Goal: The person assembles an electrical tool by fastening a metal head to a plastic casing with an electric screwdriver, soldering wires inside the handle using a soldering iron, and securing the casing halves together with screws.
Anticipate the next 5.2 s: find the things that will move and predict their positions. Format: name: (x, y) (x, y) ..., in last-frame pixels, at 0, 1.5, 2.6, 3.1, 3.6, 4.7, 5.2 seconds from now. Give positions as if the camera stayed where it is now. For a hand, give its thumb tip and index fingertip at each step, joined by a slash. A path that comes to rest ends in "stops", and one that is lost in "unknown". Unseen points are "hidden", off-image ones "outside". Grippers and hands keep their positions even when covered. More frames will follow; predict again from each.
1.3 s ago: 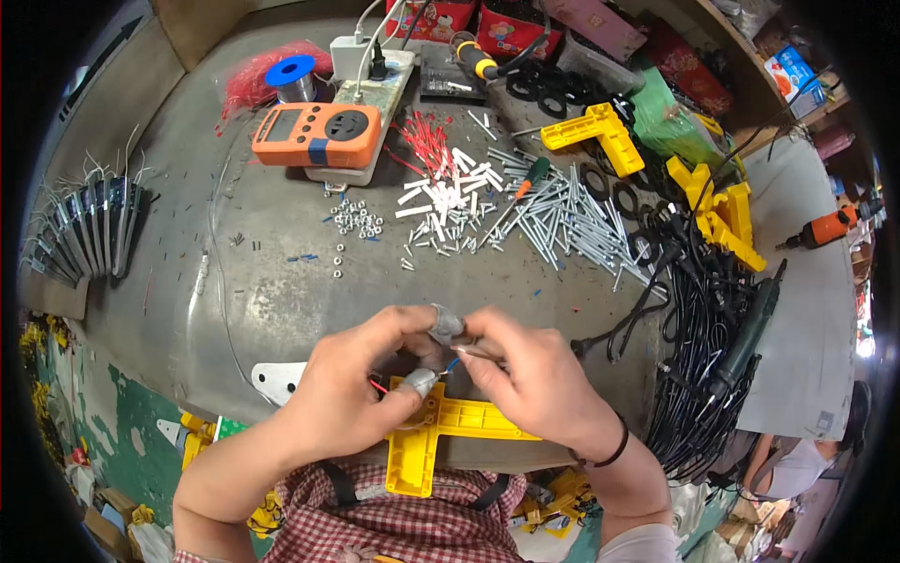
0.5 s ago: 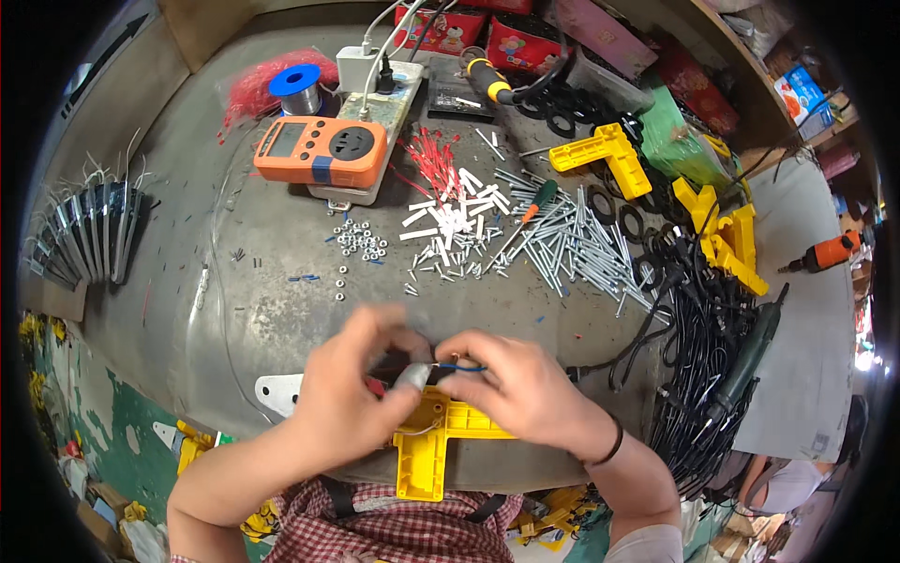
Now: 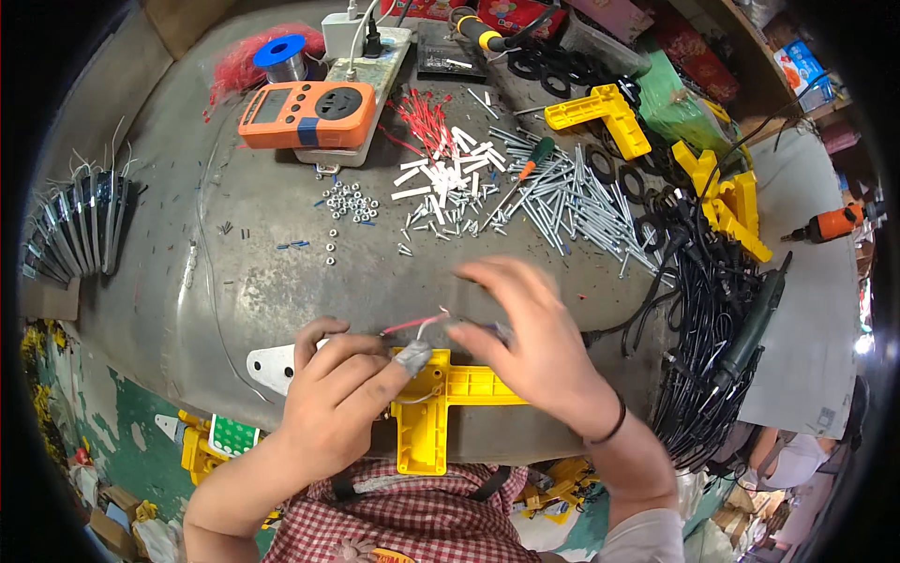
yellow tool casing with metal head: (422, 387) (432, 395) (426, 421) (435, 398) (417, 406) (442, 379) (442, 379)
black and yellow soldering iron: (477, 31) (477, 31) (477, 31) (477, 31) (477, 31) (543, 34) (612, 208)
strand of solder wire: (214, 310) (214, 310) (214, 310) (214, 310) hidden hidden (347, 221)
left hand: (377, 388)/(402, 362) (411, 383)/(415, 362) (427, 387)/(443, 368) (427, 371)/(408, 298) (426, 370)/(419, 314) (293, 366)/(323, 339) (383, 319)/(413, 246)
right hand: (461, 322)/(468, 310) (481, 367)/(489, 347) (453, 373)/(458, 359) (478, 353)/(466, 343) (453, 352)/(459, 341) (519, 47)/(532, 23) (663, 158)/(629, 152)

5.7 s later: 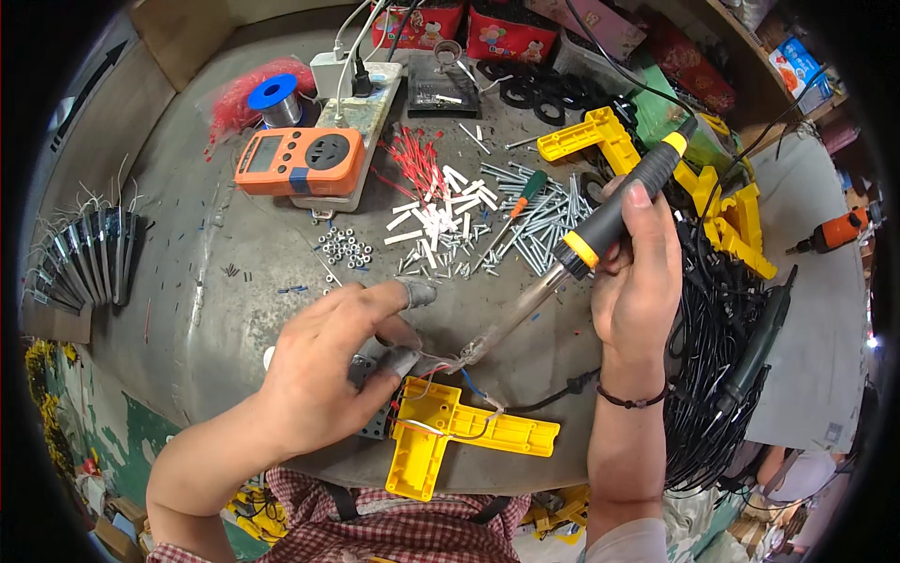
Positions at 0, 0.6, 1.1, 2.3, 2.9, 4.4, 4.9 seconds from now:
yellow tool casing with metal head: (425, 415) (425, 415) (425, 415) (400, 416) (458, 438) (408, 417) (424, 414)
black and yellow soldering iron: (588, 242) (577, 283) (554, 287) (456, 67) stops
green and orange screwdriver: (523, 200) (523, 200) (523, 200) (523, 200) (523, 200) (523, 200) (529, 153)
strand of solder wire: (332, 276) (327, 337) (339, 345) hidden (235, 345) stops
black power cord: (578, 383) (578, 383) (578, 383) (578, 383) (632, 384) (583, 388) (596, 401)
left hand: (387, 358)/(408, 295) (396, 430)/(393, 383) (405, 428)/(418, 387) (347, 444)/(356, 362) (439, 451)/(454, 392) (399, 457)/(403, 442) (411, 423)/(427, 407)
right hand: (642, 186)/(611, 177) (620, 210)/(584, 210) (588, 214)/(566, 215) (482, 178)/(486, 154) (518, 425)/(514, 409) (449, 385)/(463, 381) (527, 175)/(539, 142)

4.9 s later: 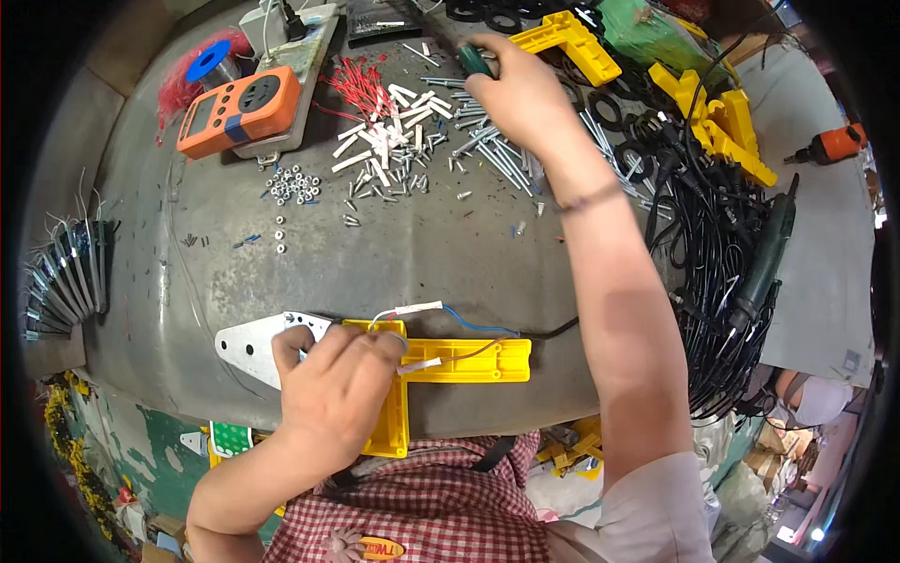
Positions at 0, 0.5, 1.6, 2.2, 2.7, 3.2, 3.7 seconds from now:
yellow tool casing with metal head: (394, 355) (377, 357) (298, 328) (361, 350) (363, 324) (381, 324) (364, 321)
green and orange screwdriver: (471, 62) (525, 423) hidden (567, 93) stops
black power cord: (562, 328) (562, 328) (562, 328) (562, 328) (516, 334) (545, 321) (534, 324)
left hand: (378, 366)/(387, 344) (384, 431)/(388, 391) (515, 435)/(484, 371) (413, 416)/(425, 376) (388, 382)/(431, 329) (376, 369)/(395, 325) (372, 415)/(363, 373)
right hand: (468, 80)/(479, 48) (592, 409)/(514, 463) (400, 395)/(392, 414) (554, 190)/(593, 118) (520, 348)/(525, 315) (433, 340)/(420, 316) (417, 347)/(393, 320)

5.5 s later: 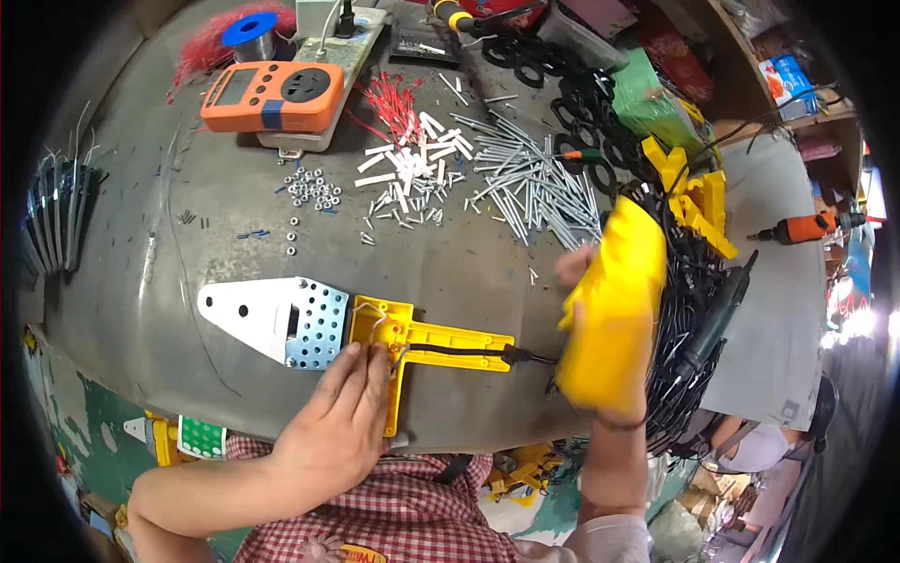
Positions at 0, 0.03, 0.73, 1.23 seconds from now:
yellow tool casing with metal head: (377, 332) (379, 331) (348, 338) (347, 334)
yellow plastic casing half: (616, 307) (638, 329) (407, 370) (381, 361)
left hand: (373, 436)/(373, 376) (374, 436)/(374, 377) (362, 455)/(376, 420) (380, 386)/(368, 293)
right hand: (576, 292)/(583, 249) (574, 320)/(576, 273) (443, 372)/(442, 309) (433, 367)/(452, 334)

